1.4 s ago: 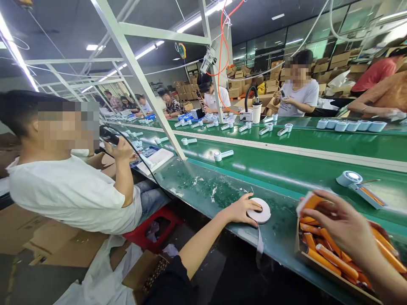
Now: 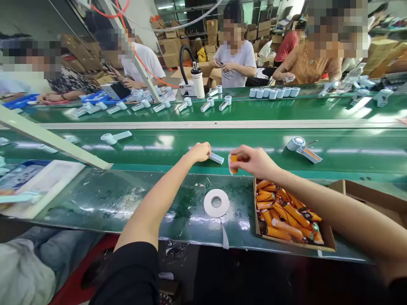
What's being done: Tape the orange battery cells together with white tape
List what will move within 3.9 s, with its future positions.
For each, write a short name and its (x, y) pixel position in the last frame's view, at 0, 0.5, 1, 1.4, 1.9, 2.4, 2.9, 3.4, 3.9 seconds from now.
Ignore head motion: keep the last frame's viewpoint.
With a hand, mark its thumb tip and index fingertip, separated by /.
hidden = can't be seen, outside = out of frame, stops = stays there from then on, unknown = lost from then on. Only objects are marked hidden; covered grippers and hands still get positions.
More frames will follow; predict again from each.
white tape roll: (216, 202) (216, 202) (216, 202) (214, 203) (219, 239) (220, 238) (218, 246) (228, 248) (238, 260)
light blue fan housing: (211, 155) (216, 157) (210, 158) (216, 160) (233, 160) stops
orange battery cell: (234, 163) (220, 156) (223, 159) (226, 162) (243, 166) stops
orange battery cell: hidden hidden hidden hidden hidden hidden (307, 205) (268, 251) (258, 251)
left hand: (208, 159)/(209, 159) (213, 152)/(214, 152) (215, 159)/(218, 157) (214, 220)/(215, 207) (207, 262)/(219, 252) (218, 256)/(222, 244) (215, 264)/(222, 254) (217, 268)/(235, 259) (225, 276)/(244, 275)
right hand: (229, 166)/(229, 158) (219, 158)/(216, 153) (218, 160)/(219, 160) (222, 160)/(220, 158) outside (264, 214)/(263, 207) (321, 199)/(295, 189) (265, 264)/(254, 239) (262, 263)/(255, 256)

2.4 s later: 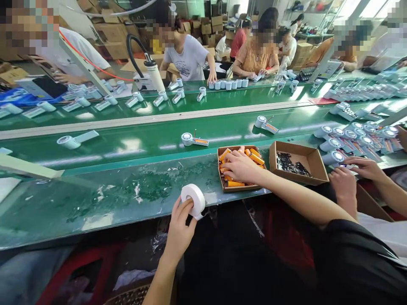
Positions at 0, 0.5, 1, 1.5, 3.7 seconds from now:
white tape roll: (193, 200) (192, 205) (199, 202) (207, 207) (197, 180)
orange battery cell: hidden (241, 152) (222, 189) (219, 195) (241, 171)
left hand: (193, 213)/(194, 202) (191, 218)/(195, 208) (192, 218)/(204, 207) (198, 219)/(212, 214) (209, 192)/(214, 176)
right hand: (223, 173)/(224, 170) (246, 144)/(235, 144) (220, 196)/(214, 186) (222, 200)/(217, 199) (236, 174)/(240, 163)

